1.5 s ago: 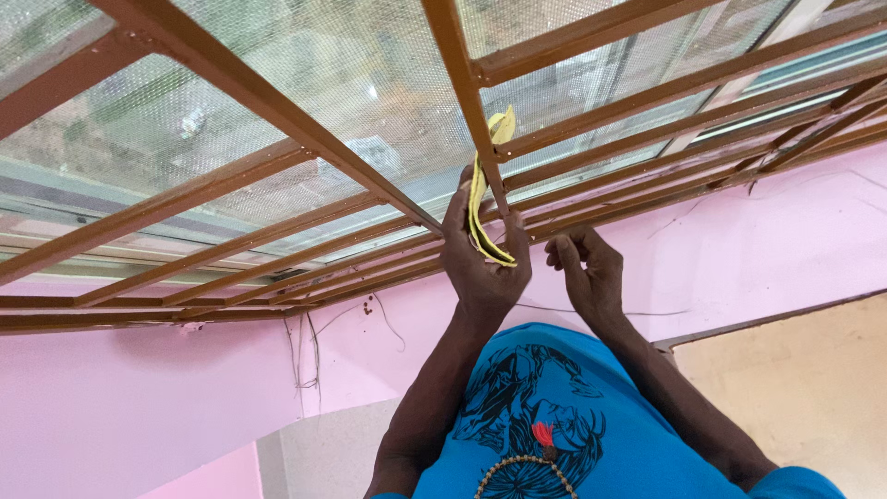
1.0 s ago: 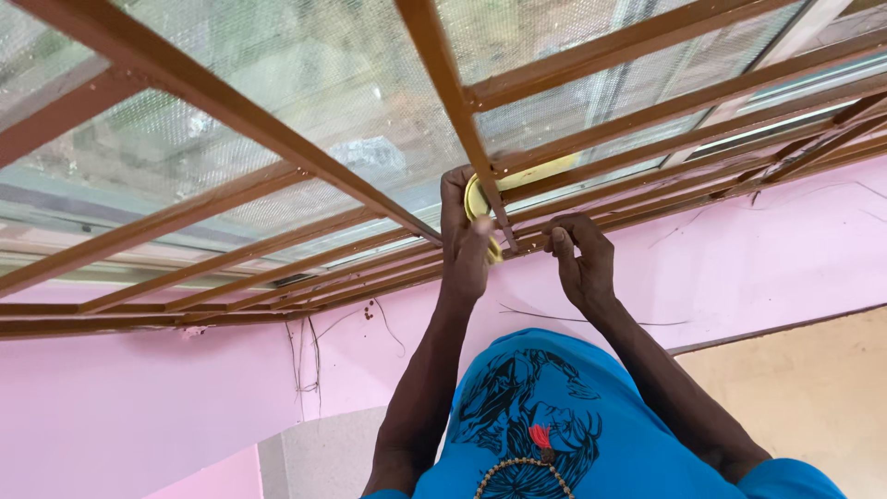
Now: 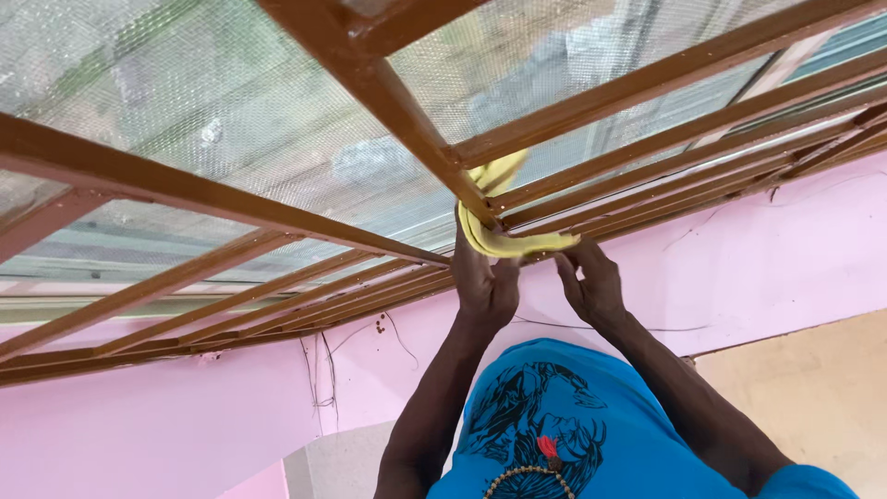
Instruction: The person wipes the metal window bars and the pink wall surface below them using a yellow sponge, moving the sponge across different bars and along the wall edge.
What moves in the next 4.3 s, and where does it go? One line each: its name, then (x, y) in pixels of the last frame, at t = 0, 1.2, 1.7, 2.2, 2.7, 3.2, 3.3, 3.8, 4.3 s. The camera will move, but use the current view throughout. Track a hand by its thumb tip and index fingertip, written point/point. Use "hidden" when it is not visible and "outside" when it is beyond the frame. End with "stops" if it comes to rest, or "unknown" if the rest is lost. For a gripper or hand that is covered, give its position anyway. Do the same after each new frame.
yellow sponge cloth: (491, 222) (535, 137) (469, 127) (523, 200) (531, 229) (521, 241) (520, 247) (473, 254) (488, 265)
left hand: (510, 252)/(475, 204) (493, 89)/(466, 59) (407, 153)/(384, 104) (496, 219)/(480, 178) (515, 229)/(504, 199) (513, 242)/(496, 223) (511, 242)/(497, 219) (476, 273)/(464, 236) (471, 263)/(468, 244)
right hand: (558, 256)/(558, 250) (568, 225)/(580, 206) (568, 214)/(583, 200) (570, 215)/(581, 193) (567, 213)/(580, 185) (572, 207)/(578, 186) (570, 207)/(579, 186) (576, 197)/(582, 174) (578, 199)/(582, 179)

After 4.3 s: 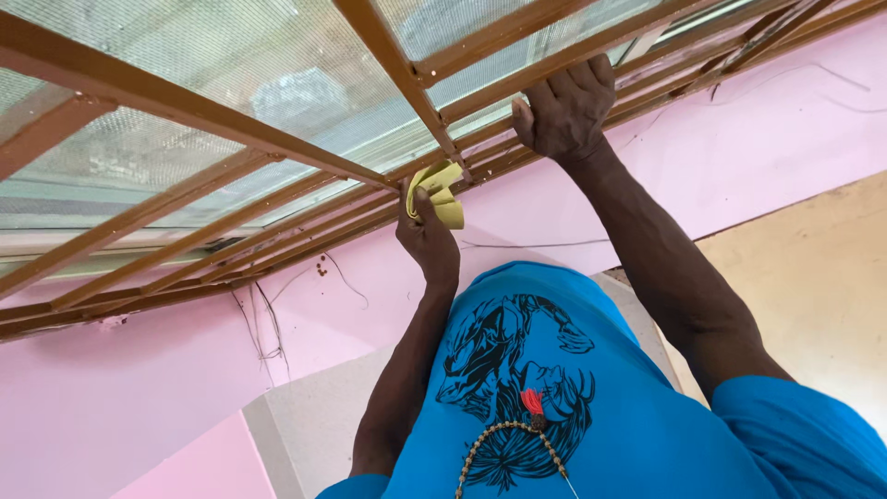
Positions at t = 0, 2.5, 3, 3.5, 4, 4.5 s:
yellow sponge cloth: (438, 194) (450, 171) (377, 214) (426, 241) (451, 219) (521, 199)
left hand: (420, 194)/(414, 175) (444, 198)/(445, 161) (361, 242)/(363, 219) (409, 256)/(415, 238) (443, 232)/(440, 207) (503, 213)/(493, 186)

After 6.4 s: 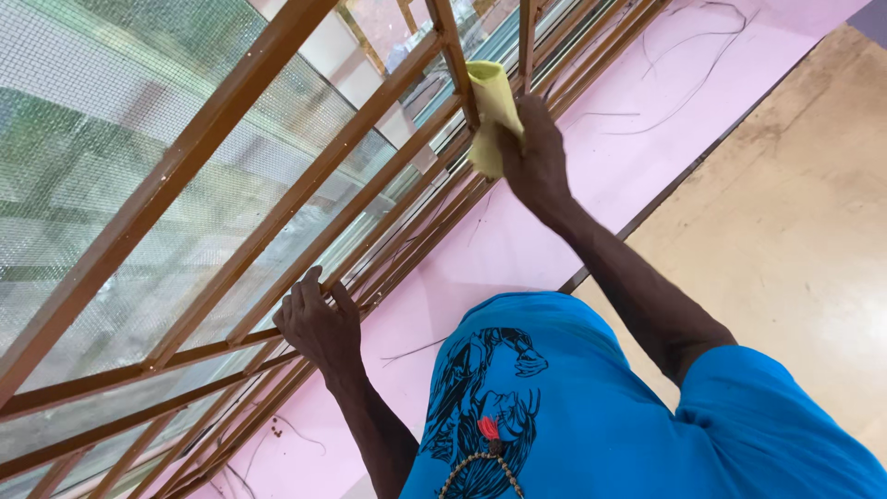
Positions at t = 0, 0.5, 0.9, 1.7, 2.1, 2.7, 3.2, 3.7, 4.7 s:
yellow sponge cloth: (492, 114) (502, 113) (515, 95) (511, 165) (509, 164) (513, 172) (468, 234) (506, 211) (465, 262)
left hand: (329, 282)/(317, 273) (332, 281)/(317, 269) (356, 278)/(334, 265) (356, 265)/(343, 279) (350, 264)/(339, 263) (344, 265)/(335, 268) (339, 264)/(335, 265) (338, 264)/(332, 263) (338, 262)/(323, 265)
right hand: (504, 126)/(511, 114) (540, 136)/(526, 94) (527, 120)/(540, 71) (513, 183)/(528, 150) (528, 174)/(520, 151) (523, 191)/(519, 171) (492, 233)/(487, 217) (514, 216)/(512, 222) (481, 260)/(465, 247)

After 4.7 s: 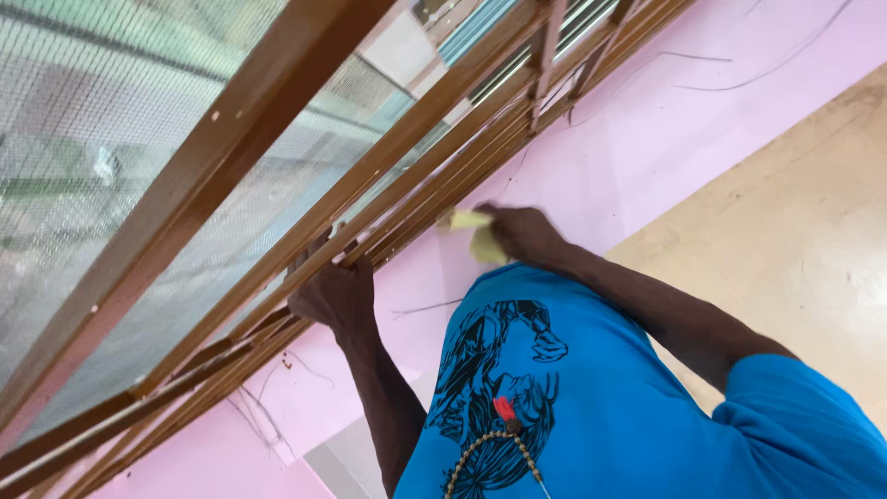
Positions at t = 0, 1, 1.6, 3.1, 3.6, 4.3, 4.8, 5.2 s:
yellow sponge cloth: (478, 233) (458, 239) (580, 106) (638, 70) (469, 246) (460, 209) (458, 240) (474, 217)
bunch of thin dry grass strands: (261, 419) (261, 419) (261, 419) (261, 419) (261, 419) (261, 419) (261, 419) (385, 314)
left hand: (341, 227)/(326, 230) (340, 234)/(332, 234) (350, 228)/(343, 247) (334, 226)/(331, 247) (336, 228)/(328, 234) (325, 229)/(310, 233) (408, 279)/(370, 260) (445, 265)/(413, 245)
right hand: (495, 232)/(479, 217) (477, 235)/(468, 233) (570, 126)/(574, 124) (656, 92)/(646, 78) (506, 239)/(498, 231) (472, 236)/(459, 220) (478, 236)/(465, 230) (489, 210)/(477, 202)

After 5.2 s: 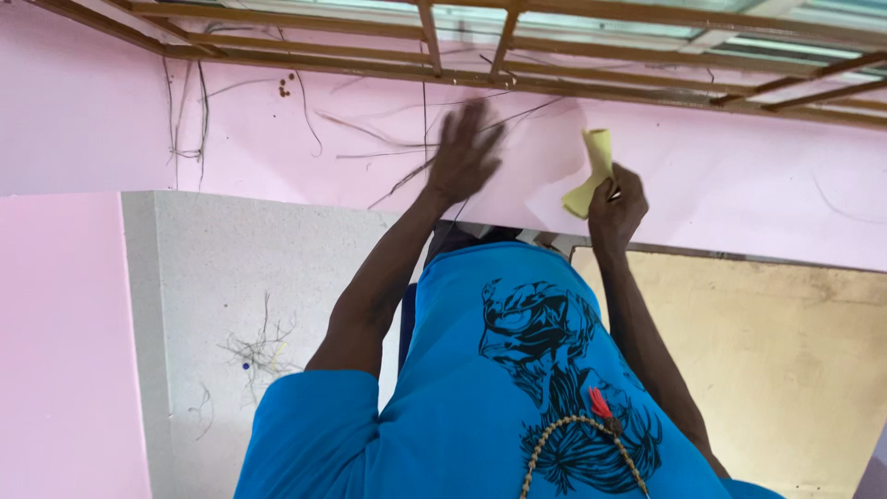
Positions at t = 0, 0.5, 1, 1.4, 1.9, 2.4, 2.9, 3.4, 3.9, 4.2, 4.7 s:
yellow sponge cloth: (592, 172) (591, 181) (588, 182) (590, 179) (583, 178) (582, 124) (524, 145) (516, 181) (657, 160) (648, 180) (670, 174)
bunch of thin dry grass strands: (388, 150) (381, 139) (350, 147) (267, 133) (314, 139) (318, 318) (306, 239) stops
left hand: (504, 175)/(510, 131) (457, 109)/(417, 81) (398, 99)/(390, 90) (311, 77)/(236, 70) (322, 112)/(323, 103) (314, 319)/(309, 311) (371, 203)/(336, 188) (510, 164)/(510, 129) (578, 107)/(577, 61) (559, 87)/(565, 57) (561, 126)/(572, 89)
right hand: (610, 181)/(611, 165) (606, 189)/(608, 174) (605, 191)/(604, 176) (607, 187)/(605, 172) (602, 184)/(600, 169) (590, 137)/(593, 123) (547, 159)/(541, 142) (561, 192)/(557, 176) (669, 175)/(672, 161) (658, 191)/(659, 179) (677, 191)/(681, 179)

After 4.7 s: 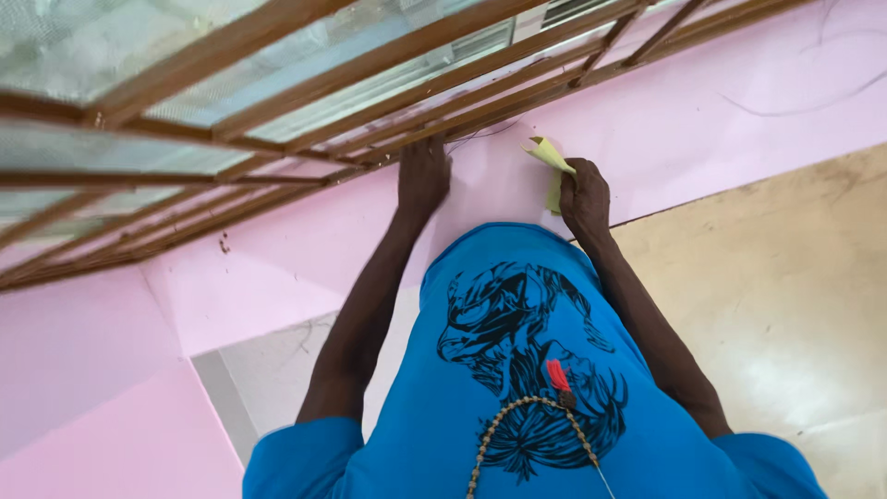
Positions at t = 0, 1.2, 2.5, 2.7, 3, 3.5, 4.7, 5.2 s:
left hand: (446, 160)/(438, 128) (440, 172)/(407, 145) (400, 170)/(405, 155) (403, 164)/(405, 139) (420, 189)/(411, 163) (421, 187)/(407, 161) (425, 183)/(412, 162) (425, 152)/(414, 137)
right hand: (566, 176)/(563, 164) (553, 172)/(553, 163) (553, 166)/(556, 157) stops

